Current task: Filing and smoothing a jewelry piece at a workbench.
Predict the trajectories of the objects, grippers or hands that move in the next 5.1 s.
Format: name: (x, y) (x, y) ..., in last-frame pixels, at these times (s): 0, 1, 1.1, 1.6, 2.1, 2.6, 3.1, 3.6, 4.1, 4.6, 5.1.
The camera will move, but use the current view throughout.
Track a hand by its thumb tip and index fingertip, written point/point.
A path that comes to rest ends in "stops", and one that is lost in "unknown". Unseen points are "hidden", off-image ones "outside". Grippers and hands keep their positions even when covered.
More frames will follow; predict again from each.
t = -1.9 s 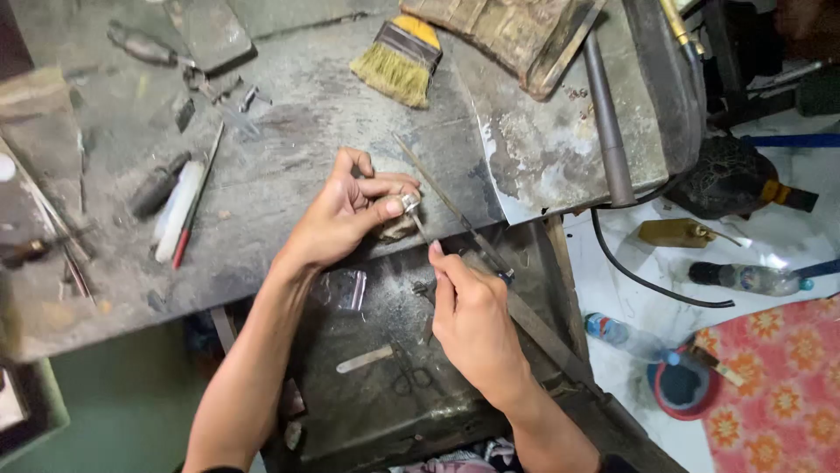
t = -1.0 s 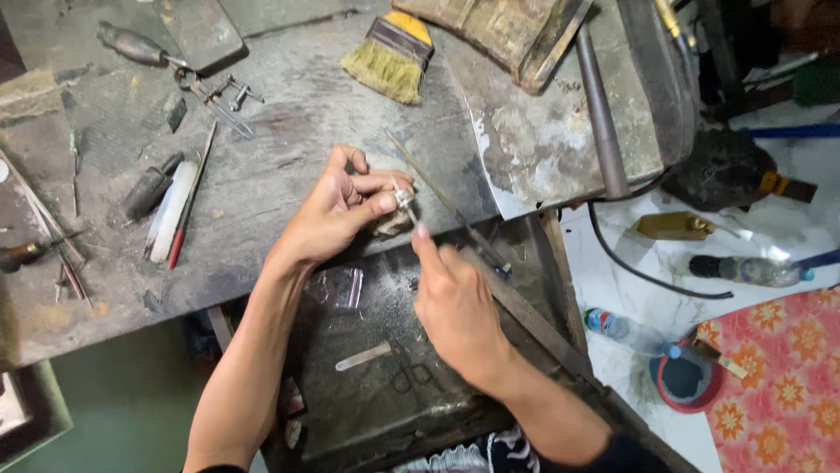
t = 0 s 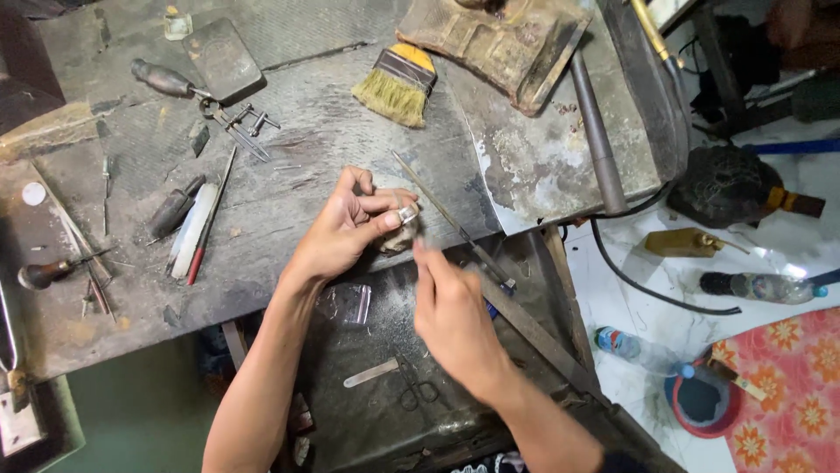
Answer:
thin needle file: (415, 231) (416, 230) (407, 213) (409, 232) (445, 273) (438, 258) (437, 250) (435, 247) (426, 242) (418, 236) (403, 216)
left hand: (395, 216)/(367, 192) (392, 218)/(367, 195) (391, 217)/(366, 194) (390, 214)/(367, 187) (396, 217)/(408, 195) (394, 226)/(380, 207) (401, 244)/(384, 210) (399, 222)/(411, 202) (403, 229)/(417, 209) (401, 220)/(382, 172) (396, 219)/(377, 181)
right hand: (426, 267)/(406, 252) (425, 262)/(418, 246) (415, 249)/(410, 237) (416, 269)/(410, 268) (481, 306)/(467, 279) (464, 286)/(458, 263) (463, 281)/(458, 261) (456, 284)/(449, 256) (443, 273)/(439, 256) (433, 258)/(417, 247) (429, 245)/(412, 234)

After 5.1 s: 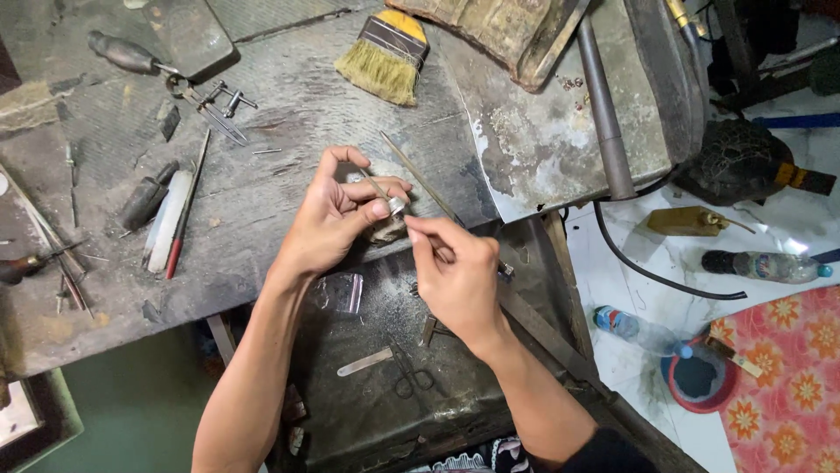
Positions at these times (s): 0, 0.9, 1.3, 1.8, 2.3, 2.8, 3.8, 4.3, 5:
thin needle file: (391, 204) (395, 207) (399, 215) (418, 241) (411, 228) (391, 203) (416, 245) (412, 235) (418, 244)
left hand: (385, 206)/(363, 164) (386, 209)/(358, 171) (383, 203)/(354, 166) (387, 212)/(354, 175) stops
right hand: (420, 235)/(401, 224) (418, 238)/(404, 227) (420, 241)/(402, 231) (436, 276)/(428, 262) (429, 251)/(409, 244) (419, 239)/(401, 236) (442, 281)/(433, 267) (427, 257)/(413, 243) (438, 277)/(426, 261)

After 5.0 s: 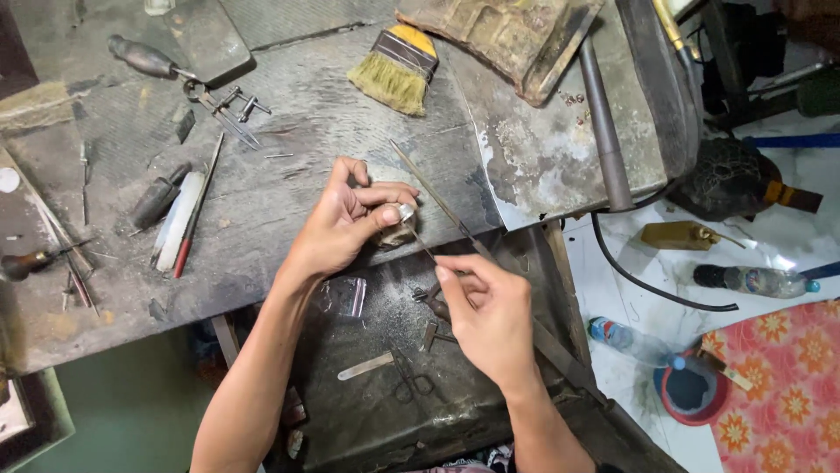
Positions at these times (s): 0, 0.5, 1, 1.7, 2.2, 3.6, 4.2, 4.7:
thin needle file: (427, 248) (420, 240) (399, 206) (419, 241) (397, 205) (424, 249) (395, 206) (395, 208)
right hand: (445, 280)/(434, 264) (440, 265)/(421, 256) (422, 240)/(406, 233) (437, 265)/(421, 260) (423, 238)/(409, 233) (441, 277)/(432, 263) (420, 239)/(409, 227) (421, 240)/(407, 230)

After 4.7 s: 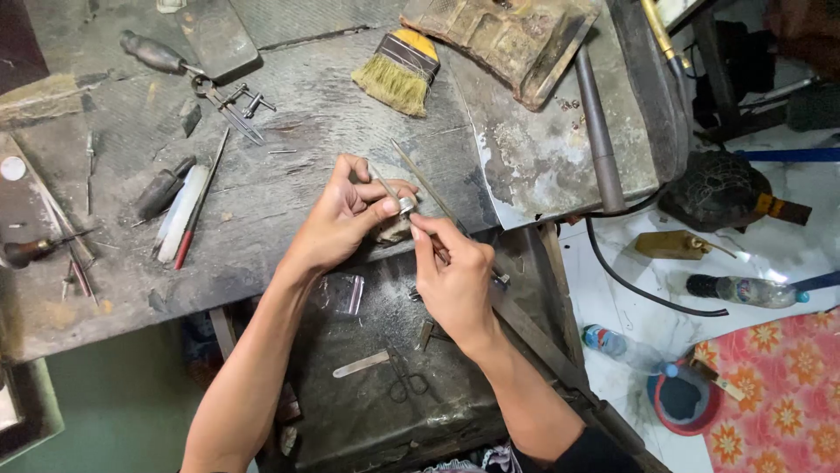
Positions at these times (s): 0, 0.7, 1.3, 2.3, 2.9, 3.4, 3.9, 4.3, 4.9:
thin needle file: (396, 198) (398, 208) (422, 236) (402, 204) (423, 245) (409, 212) (403, 203) (402, 203) (420, 244)
left hand: (391, 202)/(364, 179) (395, 206)/(375, 172) (400, 213)/(385, 176) (395, 212)/(374, 179) stops
right hand: (421, 230)/(408, 219) (422, 243)/(406, 223) (443, 266)/(426, 247) (423, 238)/(409, 225) (442, 276)/(426, 257) (426, 248)/(414, 228) (424, 238)/(411, 219) (422, 241)/(411, 226) (437, 275)/(421, 258)

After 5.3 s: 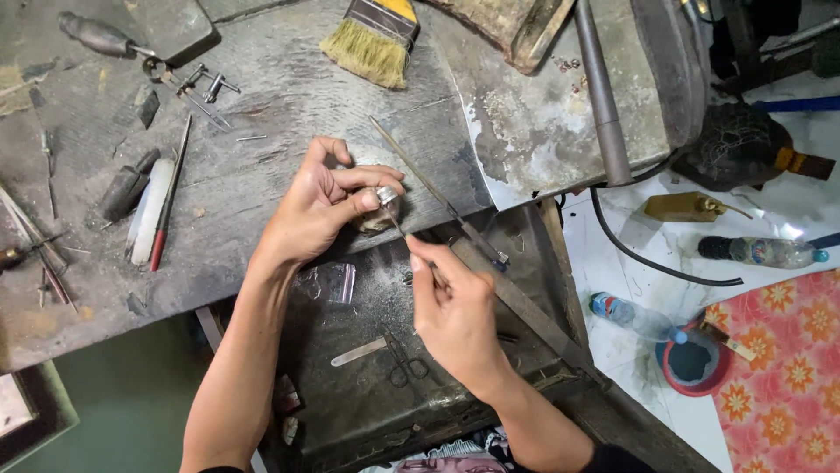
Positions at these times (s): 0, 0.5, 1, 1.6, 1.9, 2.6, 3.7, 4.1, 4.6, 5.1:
thin needle file: (400, 230) (384, 198) (382, 193) (406, 235) (404, 239) (400, 228) (381, 189) (382, 189) (399, 228) (401, 232)
right hand: (422, 264)/(403, 242) (408, 239)/(389, 221) (394, 240)/(386, 217) (422, 272)/(415, 243) (414, 273)/(407, 245) (409, 256)/(402, 235) (401, 218)/(396, 204) (404, 215)/(388, 206) (411, 245)/(393, 235) (423, 255)/(405, 244)

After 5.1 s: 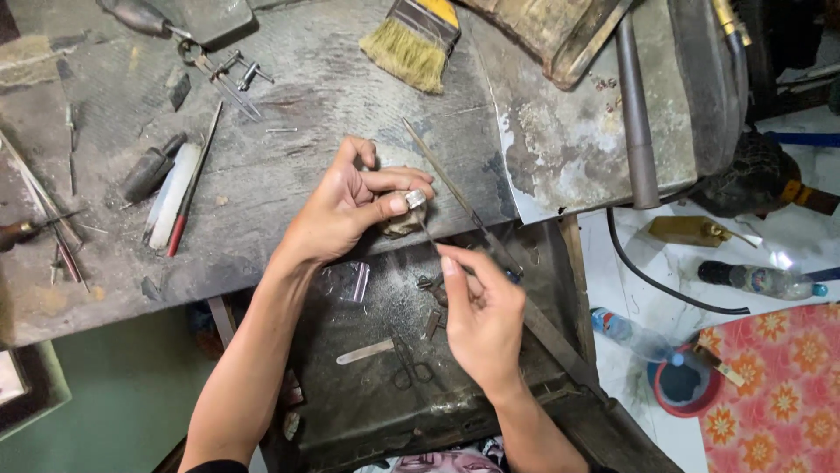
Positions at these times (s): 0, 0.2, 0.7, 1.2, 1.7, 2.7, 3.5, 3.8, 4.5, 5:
thin needle file: (430, 238) (410, 187) (417, 200) (430, 233) (431, 232) (415, 196) (415, 195) (414, 198) (433, 236) (425, 214)
right hand: (451, 262)/(434, 250) (434, 217)/(420, 208) (429, 232)/(422, 216) (448, 260)/(433, 248) (446, 259)/(432, 244) (432, 227)/(421, 215) (431, 221)/(422, 209) (432, 227)/(421, 215) (449, 262)/(433, 248) (442, 235)/(429, 222)

